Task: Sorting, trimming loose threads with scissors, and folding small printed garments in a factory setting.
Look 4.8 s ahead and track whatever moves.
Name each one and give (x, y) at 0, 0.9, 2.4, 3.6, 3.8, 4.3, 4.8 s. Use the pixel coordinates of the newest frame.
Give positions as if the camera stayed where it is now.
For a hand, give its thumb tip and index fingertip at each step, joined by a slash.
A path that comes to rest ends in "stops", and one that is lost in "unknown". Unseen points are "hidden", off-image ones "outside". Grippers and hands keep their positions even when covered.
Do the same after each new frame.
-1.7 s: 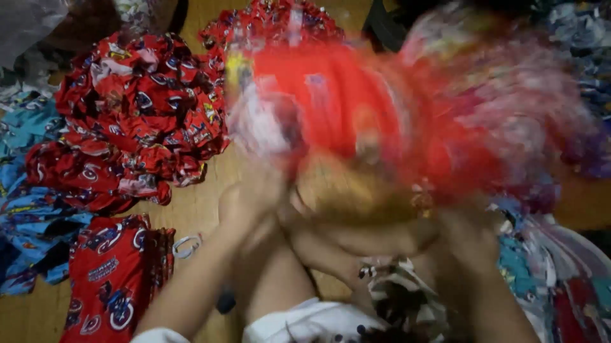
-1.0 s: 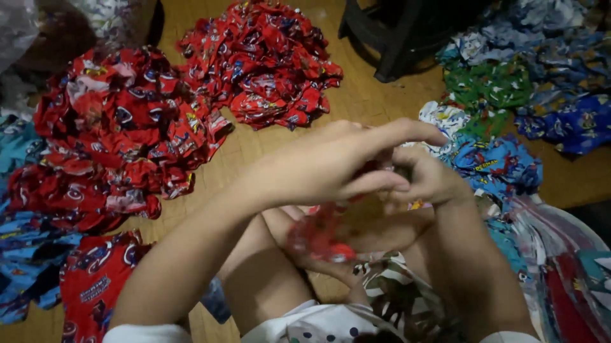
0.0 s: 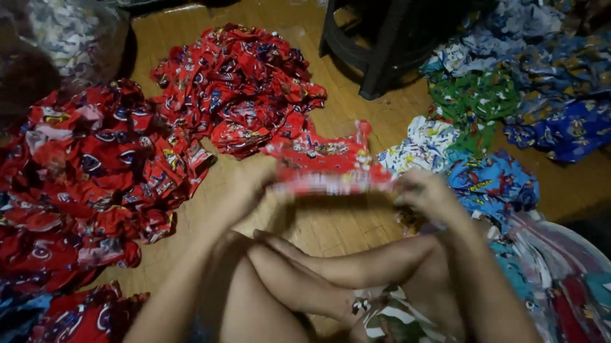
red puppy-print T-shirt: (327, 164) (310, 187) (257, 283) stops
red puppy-print shorts: hidden hidden (234, 316) (261, 322) (259, 309) (262, 324) (261, 328)
green-handled thread snips: hidden hidden (346, 211) (302, 281) (301, 311) (293, 317) (296, 319)
left hand: (264, 189)/(274, 178) (269, 181)/(265, 172) (156, 285)/(142, 272) (241, 321)/(229, 326) (244, 334)/(230, 336) outside outside
right hand: (399, 201)/(399, 188) (363, 181)/(359, 170) (336, 215)/(331, 211) (285, 302)/(282, 255) (287, 331)/(279, 297) outside/(271, 320) outside/(276, 326)

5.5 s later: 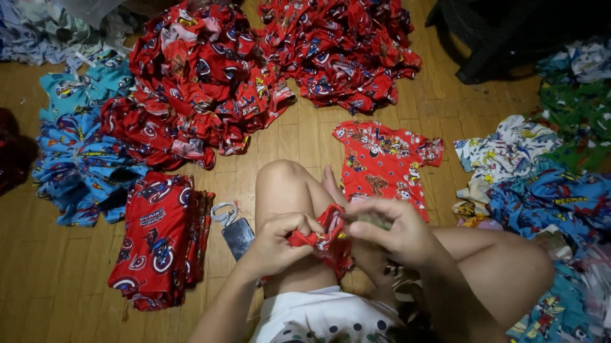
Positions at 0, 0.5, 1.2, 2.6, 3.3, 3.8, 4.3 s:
red puppy-print T-shirt: (383, 166) (383, 166) (383, 166) (383, 166) (383, 166) (383, 166) (410, 132)
red puppy-print shorts: (327, 238) (347, 213) (384, 172) (272, 228) (313, 195) (387, 155) (390, 144)
green-handled thread snips: (372, 221) (411, 198) (476, 160) (298, 303) (345, 179) hidden hidden
left hand: (319, 245)/(302, 248) (345, 222)/(329, 183) (411, 167)/(409, 161) (211, 222)/(198, 172) (306, 177)/(290, 164) (373, 140)/(375, 122) (359, 166)/(355, 168)
right hand: (349, 242)/(341, 220) (433, 242)/(412, 210) (449, 181)/(445, 151) (300, 305)/(288, 291) (332, 184)/(335, 186) (412, 160)/(417, 166) (421, 194)/(425, 194)

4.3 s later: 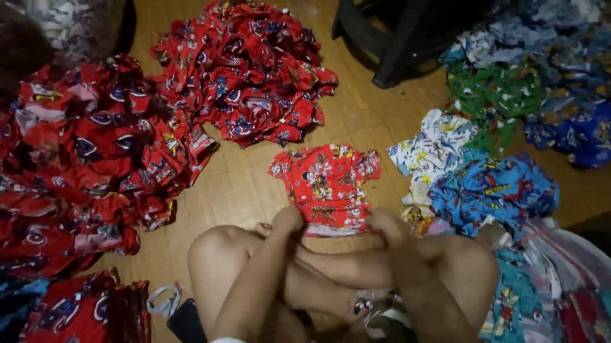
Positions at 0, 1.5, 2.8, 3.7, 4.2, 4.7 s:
red puppy-print T-shirt: (329, 195) outside outside outside stops
left hand: (297, 212)/(294, 214) outside outside outside outside outside
right hand: (366, 225)/(370, 223) (22, 308)/(24, 294) unknown

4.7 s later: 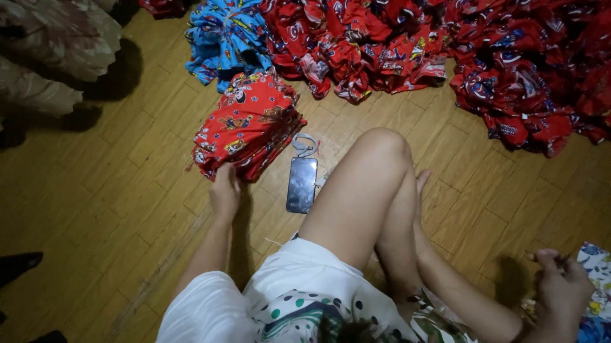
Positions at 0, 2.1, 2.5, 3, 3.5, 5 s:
green-handled thread snips: hidden hidden (580, 273) (544, 259) (605, 277) outside
red Captain America shorts: hidden outside (407, 199) (359, 226) stops
second red puppy-print T-shirt: hidden (478, 57) (478, 57) (463, 60) outside (585, 272)
left hand: (238, 176)/(235, 170) outside (466, 34)/(426, 97) (449, 96)/(447, 87) outside (598, 257)/(588, 257)
right hand: (541, 254)/(542, 255) (512, 277)/(521, 272) (566, 268)/(571, 267) (534, 260)/(542, 254) (589, 263)/(591, 260) (601, 285)/(596, 286)

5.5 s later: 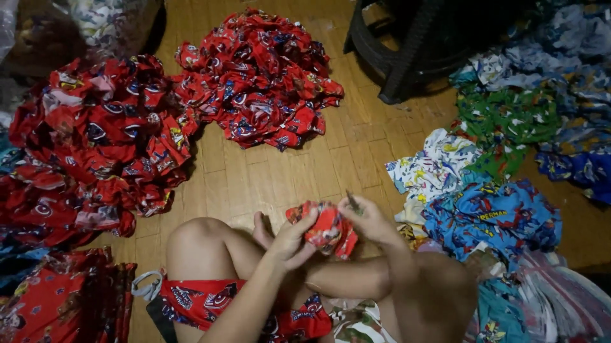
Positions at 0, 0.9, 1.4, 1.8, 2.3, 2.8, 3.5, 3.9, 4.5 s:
green-handled thread snips: (354, 204) (370, 206) (346, 204) (333, 217) (336, 218) (384, 181) (351, 210) (354, 203) (350, 202)
second red puppy-print T-shirt: (323, 229) (322, 222) (273, 202) (271, 205) (280, 209) (328, 231) (274, 208) (309, 215) (324, 227)
left hand: (316, 213)/(320, 212) (301, 215)/(294, 213) (307, 207)/(285, 199) (301, 210)/(276, 202) (308, 218)/(262, 205) (325, 273)/(323, 262) (312, 217)/(303, 217) (316, 222)/(311, 216) (329, 249)/(338, 212)
right hand: (340, 211)/(338, 203) (359, 199)/(353, 202) (333, 208)/(341, 186) (321, 229)/(328, 209) (327, 224)/(328, 211) (376, 175)/(376, 172) (326, 227)/(325, 208) (338, 206)/(338, 198) (345, 209)/(338, 205)

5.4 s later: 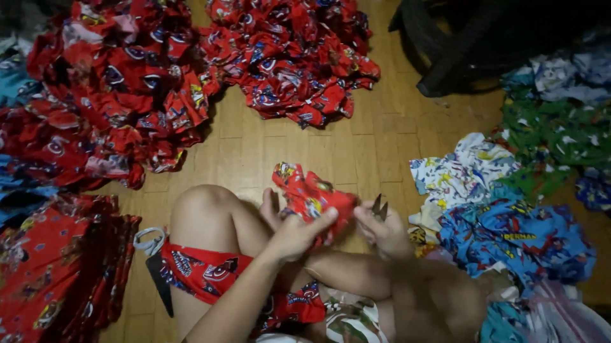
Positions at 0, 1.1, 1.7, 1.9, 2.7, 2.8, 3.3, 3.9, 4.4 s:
green-handled thread snips: (378, 211) (363, 215) (422, 203) (441, 203) (421, 200) (449, 182) (479, 196) (405, 236) (349, 267)
red Captain America shorts: (234, 284) (234, 284) (234, 284) (234, 284) (234, 284) (234, 284) (234, 284) (234, 284) (233, 309)
second red puppy-print T-shirt: (313, 200) (289, 192) (322, 209) (328, 198) (338, 186) (347, 179) (343, 180) (353, 199) (305, 210)
left hand: (333, 212)/(329, 216) (335, 210)/(314, 233) (314, 213)/(297, 194) (265, 179)/(282, 184) (313, 188)/(298, 167) (281, 187)/(271, 159) (233, 161)/(238, 164) (253, 178)/(270, 165) (273, 276)/(275, 272)
right hand: (361, 210)/(359, 204) (343, 215)/(352, 195) (393, 193)/(398, 190) (430, 189)/(432, 189) (406, 195)/(409, 184) (435, 197)/(439, 177) (466, 199)/(461, 192) (456, 221)/(457, 227) (337, 273)/(341, 261)

